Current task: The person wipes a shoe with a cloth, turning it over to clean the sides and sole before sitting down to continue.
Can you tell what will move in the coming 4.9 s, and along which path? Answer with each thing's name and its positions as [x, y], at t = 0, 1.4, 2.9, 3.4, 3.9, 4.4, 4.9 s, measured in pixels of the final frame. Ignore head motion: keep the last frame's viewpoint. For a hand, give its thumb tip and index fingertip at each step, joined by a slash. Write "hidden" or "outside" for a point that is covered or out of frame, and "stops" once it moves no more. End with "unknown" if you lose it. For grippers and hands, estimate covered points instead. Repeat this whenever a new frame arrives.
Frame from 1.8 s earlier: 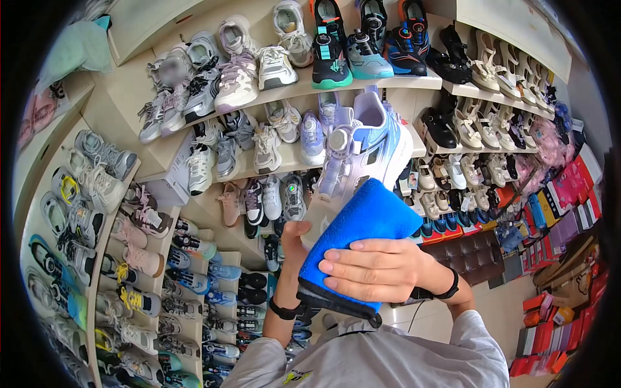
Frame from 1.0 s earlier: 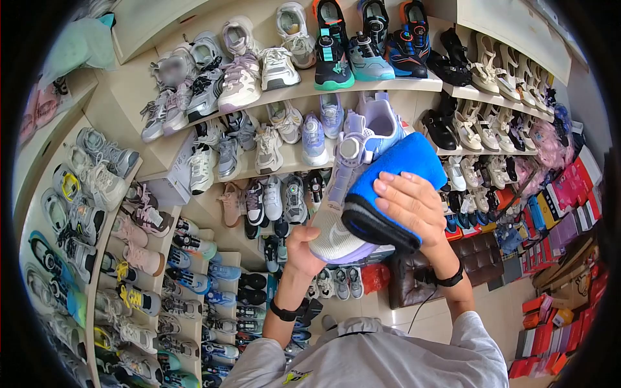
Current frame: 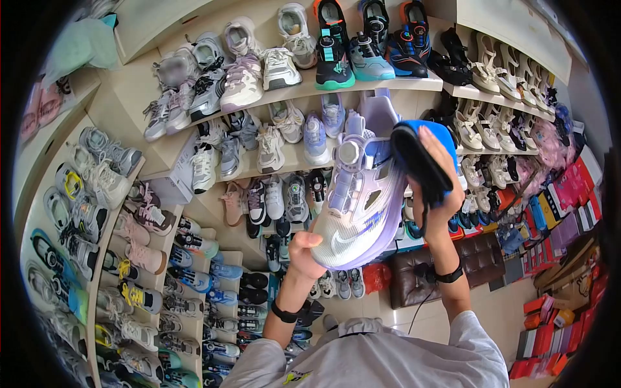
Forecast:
white and lavender sneaker: [363, 188] [356, 176] [356, 178] [360, 173] [362, 178] [362, 192] [364, 198]
folded blue cloth with black trim: [424, 161] [367, 213] [396, 195] [367, 251] [382, 225] [425, 165] [427, 172]
left hand: [300, 239]/[340, 205] [298, 223]/[333, 198] [297, 235]/[335, 200] [291, 230]/[349, 206] [298, 238]/[341, 209] [294, 244]/[335, 206] [296, 246]/[336, 207]
right hand: [408, 166]/[421, 138] [362, 241]/[344, 228] [383, 218]/[381, 189] [364, 284]/[344, 278] [378, 255]/[362, 243] [411, 177]/[422, 147] [405, 180]/[425, 149]

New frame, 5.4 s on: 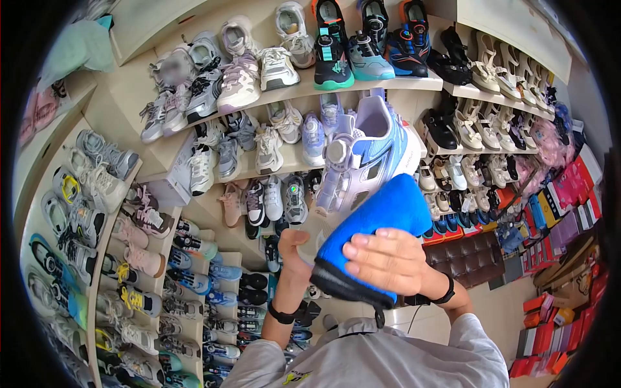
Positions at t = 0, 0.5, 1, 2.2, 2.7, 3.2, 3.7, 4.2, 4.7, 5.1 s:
white and lavender sneaker: [359, 180] [360, 181] [362, 197] [356, 181] [358, 187] [366, 195] [357, 189] [357, 186] [357, 184] [357, 181]
folded blue cloth with black trim: [373, 241] [378, 234] [423, 181] [376, 231] [399, 192] [429, 155] [409, 176] [358, 249] [361, 238] [380, 200]
right hand: [364, 268]/[349, 261] [372, 262]/[359, 254] [407, 193]/[416, 168] [371, 260]/[354, 253] [392, 211]/[381, 198] [414, 164]/[428, 134] [395, 194]/[397, 164] [354, 279]/[331, 273] [358, 270]/[336, 259] [375, 224]/[360, 211]

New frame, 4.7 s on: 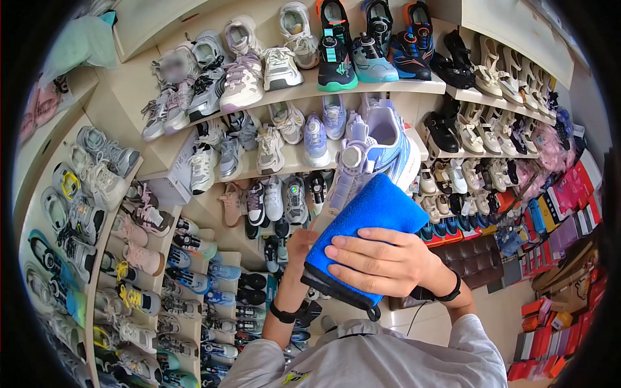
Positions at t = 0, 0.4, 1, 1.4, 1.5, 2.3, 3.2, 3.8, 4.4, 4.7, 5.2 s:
white and lavender sneaker: [360, 186] [360, 184] [366, 191] [363, 184] [362, 183] [364, 172] [346, 198] [215, 244] [182, 225] [184, 211] [186, 202]
folded blue cloth with black trim: [364, 241] [383, 203] [429, 156] [423, 163] [420, 168] [376, 233] [407, 169] [225, 225] [186, 282] [197, 264] [203, 248]
right hand: [361, 273]/[339, 262] [378, 227]/[363, 214] [413, 166]/[426, 138] [407, 179]/[418, 149] [405, 184]/[413, 155] [373, 266]/[354, 256] [395, 182]/[399, 159] [228, 245]/[215, 224] [198, 305]/[182, 306] [211, 288]/[191, 290] [217, 270]/[197, 276]

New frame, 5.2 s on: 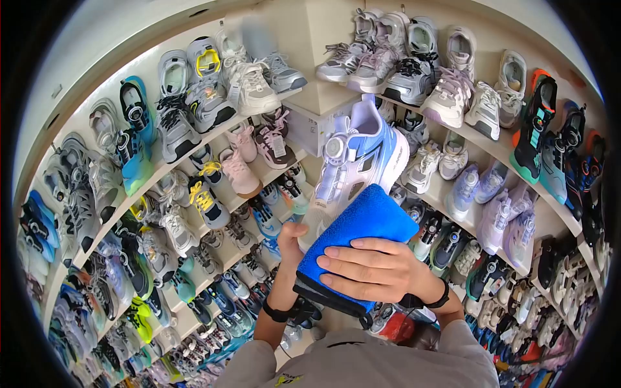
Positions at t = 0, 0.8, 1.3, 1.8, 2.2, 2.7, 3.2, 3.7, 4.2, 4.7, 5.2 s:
white and lavender sneaker: [350, 178] [312, 185] [305, 189] [322, 189] [332, 194] [331, 189] [334, 171] [335, 175] [332, 184] [330, 171] [335, 172]
folded blue cloth with black trim: [354, 250] [303, 244] [301, 252] [332, 226] [368, 191] [372, 188] [347, 235] [346, 237] [385, 174] [367, 183] [338, 233]
left hand: [296, 228]/[340, 206] [260, 222]/[300, 212] [258, 229]/[297, 217] [266, 233]/[304, 215] [275, 237]/[313, 209] [276, 232]/[314, 204] [265, 228]/[310, 201] [268, 240]/[314, 210] [274, 239]/[313, 203] [275, 226]/[313, 191] [276, 225]/[301, 216]
right hand: [351, 279]/[329, 273] [300, 270]/[282, 259] [298, 277]/[281, 266] [330, 251]/[312, 237] [362, 217]/[352, 192] [364, 220]/[350, 193] [340, 267]/[320, 260] [341, 270]/[319, 260] [377, 199]/[366, 173] [357, 211]/[346, 179] [331, 264]/[304, 251]

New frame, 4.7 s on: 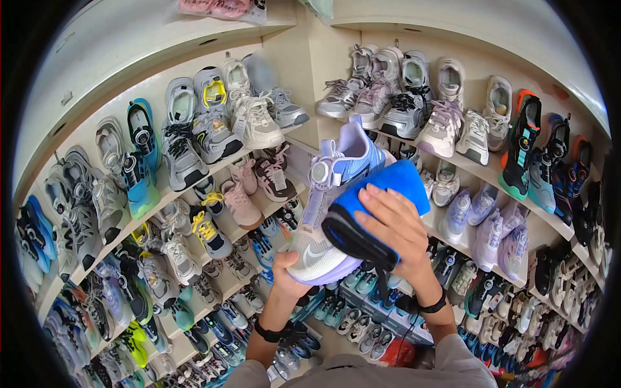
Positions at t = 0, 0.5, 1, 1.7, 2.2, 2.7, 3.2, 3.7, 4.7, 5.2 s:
white and lavender sneaker: [338, 204] [340, 204] [341, 209] [336, 219] [338, 215] [339, 212] [337, 197] [337, 200] [326, 154] [330, 158]
folded blue cloth with black trim: [376, 213] [352, 258] [372, 238] [383, 228] [375, 243] [371, 239] [357, 262] [380, 229] [357, 212] [359, 214]
left hand: [288, 255]/[321, 223] [285, 254]/[308, 246] [285, 266]/[323, 235] [288, 270]/[320, 236] [278, 266]/[316, 231] [273, 280]/[316, 232] [269, 273]/[314, 238] [278, 269]/[312, 223] [255, 222]/[299, 185] [262, 222]/[303, 190]
right hand: [367, 239]/[358, 211] [346, 286]/[323, 275] [366, 262]/[347, 249] [379, 250]/[360, 232] [369, 266]/[352, 249] [362, 262]/[347, 245] [350, 289]/[329, 281] [374, 248]/[362, 233] [351, 237]/[331, 223] [354, 236]/[335, 221]

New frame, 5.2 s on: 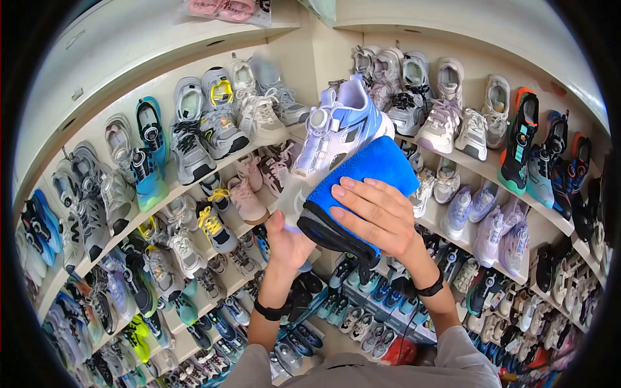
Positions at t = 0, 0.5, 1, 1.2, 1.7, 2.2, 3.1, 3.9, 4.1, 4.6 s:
white and lavender sneaker: [332, 151] [338, 168] [341, 172] [339, 173] [339, 175] [339, 176] [342, 188] [341, 191] [341, 192] [341, 202]
folded blue cloth with black trim: [358, 200] [360, 210] [362, 217] [360, 218] [358, 218] [365, 213] [357, 237] [358, 233] [367, 222] [379, 209]
left hand: [268, 210]/[306, 182] [276, 217]/[312, 194] [279, 221]/[315, 199] [277, 222]/[315, 199] [278, 222]/[315, 199] [277, 226]/[314, 199] [263, 234]/[310, 217] [270, 236]/[314, 216] [277, 238]/[317, 215] [285, 245]/[319, 214]
right hand: [354, 220]/[336, 205] [355, 230]/[340, 214] [356, 238]/[341, 222] [355, 239]/[340, 223] [353, 238]/[340, 222] [361, 231]/[348, 216] [351, 256]/[336, 244] [353, 252]/[338, 240] [363, 237]/[350, 223] [370, 227]/[365, 202]

